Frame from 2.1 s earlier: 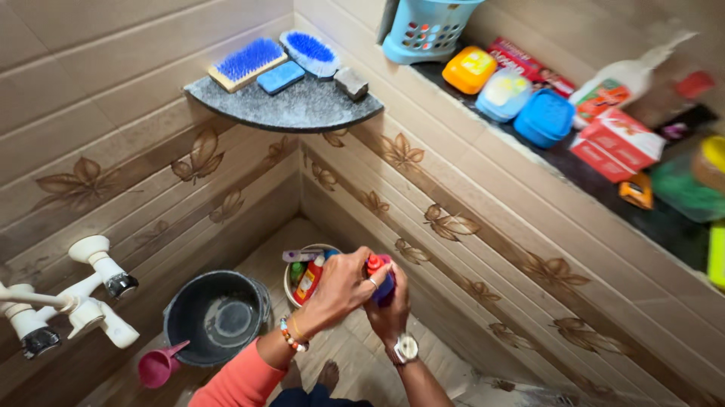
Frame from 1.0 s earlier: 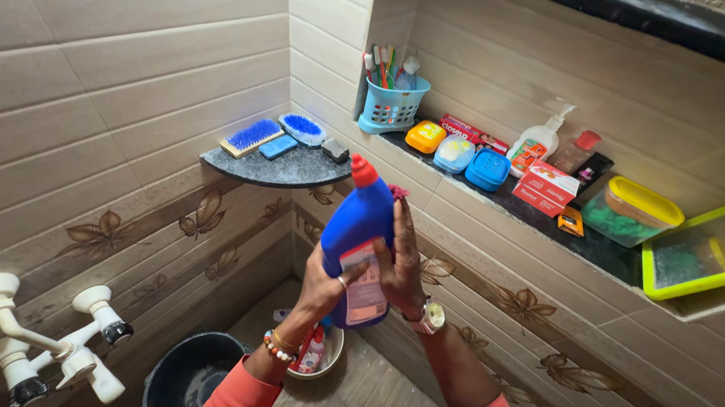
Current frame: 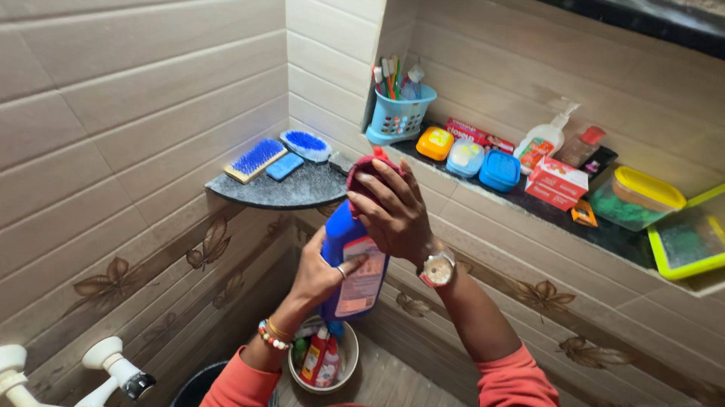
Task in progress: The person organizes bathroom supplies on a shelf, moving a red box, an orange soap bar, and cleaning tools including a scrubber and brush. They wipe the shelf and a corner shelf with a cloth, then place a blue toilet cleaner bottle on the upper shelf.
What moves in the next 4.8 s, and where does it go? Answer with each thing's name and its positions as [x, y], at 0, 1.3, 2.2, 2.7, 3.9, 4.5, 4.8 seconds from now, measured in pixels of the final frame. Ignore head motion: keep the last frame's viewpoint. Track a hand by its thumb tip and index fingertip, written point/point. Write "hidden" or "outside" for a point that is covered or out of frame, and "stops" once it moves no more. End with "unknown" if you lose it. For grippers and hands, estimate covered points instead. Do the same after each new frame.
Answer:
blue toilet cleaner bottle with red cap: [353, 251] [344, 231] [411, 249] [405, 214] [369, 166] [380, 174] [369, 154]
dark red cloth: [365, 175] [377, 190] [452, 167] [434, 152] [400, 201] [413, 171] [416, 213]
left hand: [365, 257]/[351, 220] [331, 226]/[355, 219] [407, 232]/[413, 223] [413, 240]/[391, 208] [371, 183]/[369, 172] [383, 194]/[381, 182] [369, 164]/[373, 159]
right hand: [361, 211]/[352, 193] [353, 223]/[366, 182] [446, 173]/[446, 160] [425, 152]/[426, 144] [390, 227]/[386, 197] [406, 205]/[417, 169] [397, 241]/[407, 212]

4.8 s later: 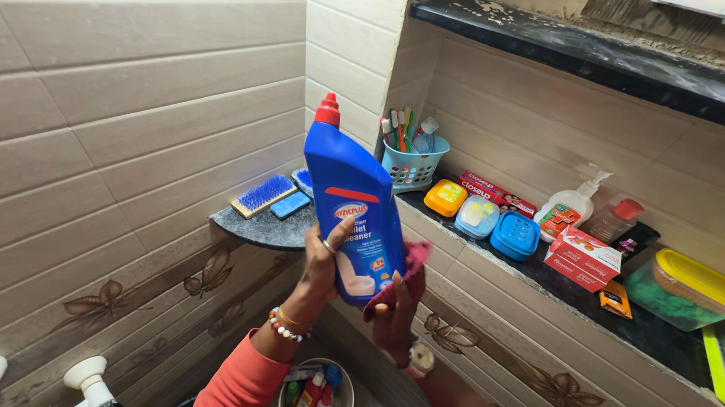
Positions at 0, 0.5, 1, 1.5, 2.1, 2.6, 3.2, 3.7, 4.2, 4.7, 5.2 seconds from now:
blue toilet cleaner bottle with red cap: [353, 209] [372, 195] [383, 225] [379, 239] [350, 253] [344, 271] [353, 200] outside outside outside outside
dark red cloth: [406, 275] [374, 269] [377, 197] [409, 185] [387, 229] [364, 194] [403, 189] [501, 46] outside outside outside
left hand: [350, 220]/[360, 214] [353, 203]/[370, 205] [348, 232]/[383, 218] [382, 259]/[384, 235] [343, 265]/[363, 253] [346, 297]/[356, 273] [363, 237]/[362, 209] outside outside outside outside
right hand: [381, 303]/[395, 272] [353, 296]/[359, 270] [362, 245]/[356, 210] [384, 207]/[412, 155] [371, 240]/[376, 189] [376, 194]/[383, 191] [406, 169]/[402, 169] [462, 38]/outside outside outside outside

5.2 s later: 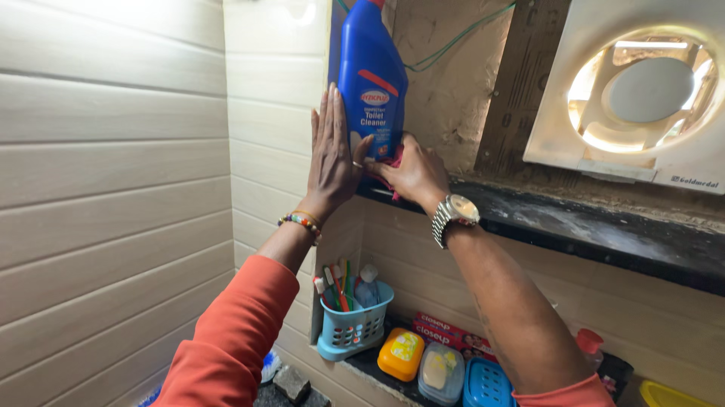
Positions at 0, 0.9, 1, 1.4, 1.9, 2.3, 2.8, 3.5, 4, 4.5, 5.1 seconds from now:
right hand: [363, 166]/[394, 145] [366, 171]/[402, 114] [367, 171]/[401, 114] [372, 168]/[408, 110] [369, 168]/[398, 116] [368, 169]/[392, 120] stops

